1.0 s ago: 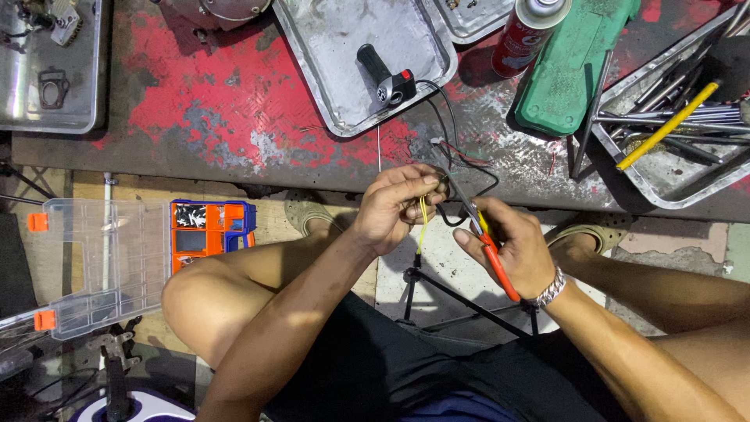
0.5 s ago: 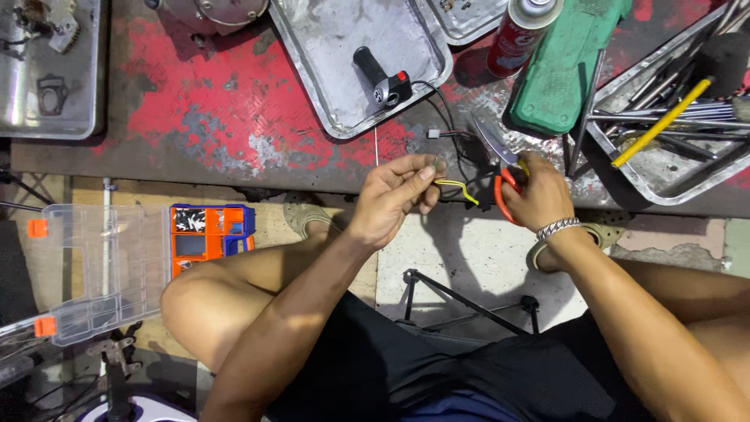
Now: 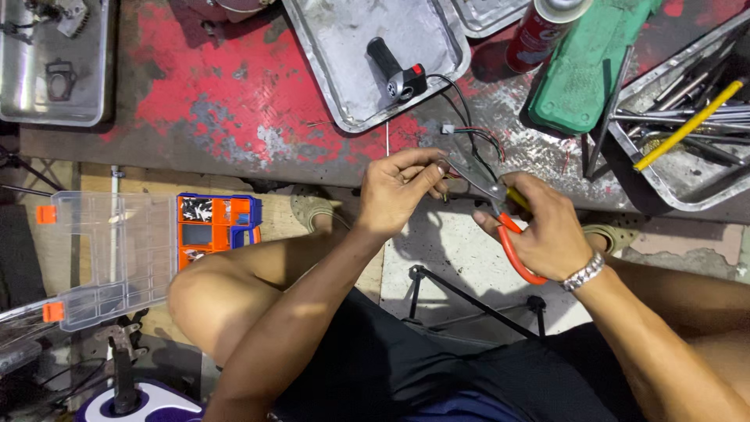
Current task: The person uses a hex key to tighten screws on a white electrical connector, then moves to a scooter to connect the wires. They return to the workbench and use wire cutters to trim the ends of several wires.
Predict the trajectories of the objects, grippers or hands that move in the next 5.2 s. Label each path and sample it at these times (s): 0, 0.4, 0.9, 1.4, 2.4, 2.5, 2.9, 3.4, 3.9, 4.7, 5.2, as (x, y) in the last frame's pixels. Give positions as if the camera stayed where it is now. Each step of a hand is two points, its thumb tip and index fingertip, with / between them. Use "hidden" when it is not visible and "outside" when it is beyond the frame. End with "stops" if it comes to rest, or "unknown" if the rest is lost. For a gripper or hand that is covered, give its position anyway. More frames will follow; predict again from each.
scissors with red and yellow handles: (500, 199) (496, 199) (495, 199) (496, 199) (508, 196) (510, 183) (545, 157) (555, 162) stops
black cable with yellow and colored wire ends: (445, 176) (447, 190) (446, 189) (451, 194) (455, 197) (455, 196) (449, 189) (461, 195) (428, 202) (349, 206) (360, 195)
orange and blue organizer box with clear lid: (206, 227) (206, 227) (206, 227) (206, 227) (206, 227) (206, 227) (206, 227) (206, 227) (206, 227) (230, 237) (269, 240)
left hand: (439, 168)/(445, 157) (447, 178)/(451, 175) (446, 178)/(449, 175) (442, 180)/(450, 169) (445, 182)/(454, 174) (444, 180)/(452, 172) (437, 176)/(444, 166) (447, 186)/(450, 178) (330, 185)/(327, 199) (293, 251)/(287, 239) (286, 297)/(281, 300)
right hand: (476, 220)/(501, 187) (477, 216)/(503, 184) (479, 216)/(500, 183) (486, 218)/(503, 179) (502, 194)/(484, 208) (496, 196)/(501, 195) (532, 183)/(556, 142) (450, 208)/(449, 194) (419, 213)/(418, 207) (340, 216)/(343, 213) (369, 201)/(374, 198)

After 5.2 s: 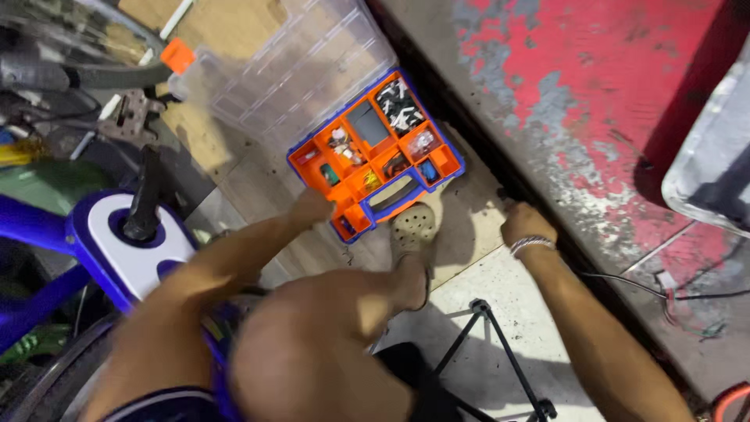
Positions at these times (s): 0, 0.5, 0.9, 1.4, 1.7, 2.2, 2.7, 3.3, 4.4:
black cable with yellow and colored wire ends: (509, 202) (517, 223) (608, 241) (702, 255) outside outside outside (743, 314) (746, 386)
orange and blue organizer box with clear lid: (370, 150) (363, 158) (313, 140) (426, 88) (527, 118) (589, 134) stops
left hand: (334, 209)/(326, 206) (324, 210)/(322, 212) (267, 217)/(263, 220) (326, 148)/(319, 145) (429, 168)/(417, 161) (519, 121)/(511, 99) (536, 137)/(533, 143) (547, 169)/(533, 176) (659, 243)/(667, 243)
right hand: (515, 217)/(517, 216) (517, 235)/(516, 228) (619, 225)/(604, 226) (731, 220)/(720, 232) outside/(749, 316) outside (744, 345)/(718, 326) (727, 310)/(709, 299) (724, 382)/(708, 366)

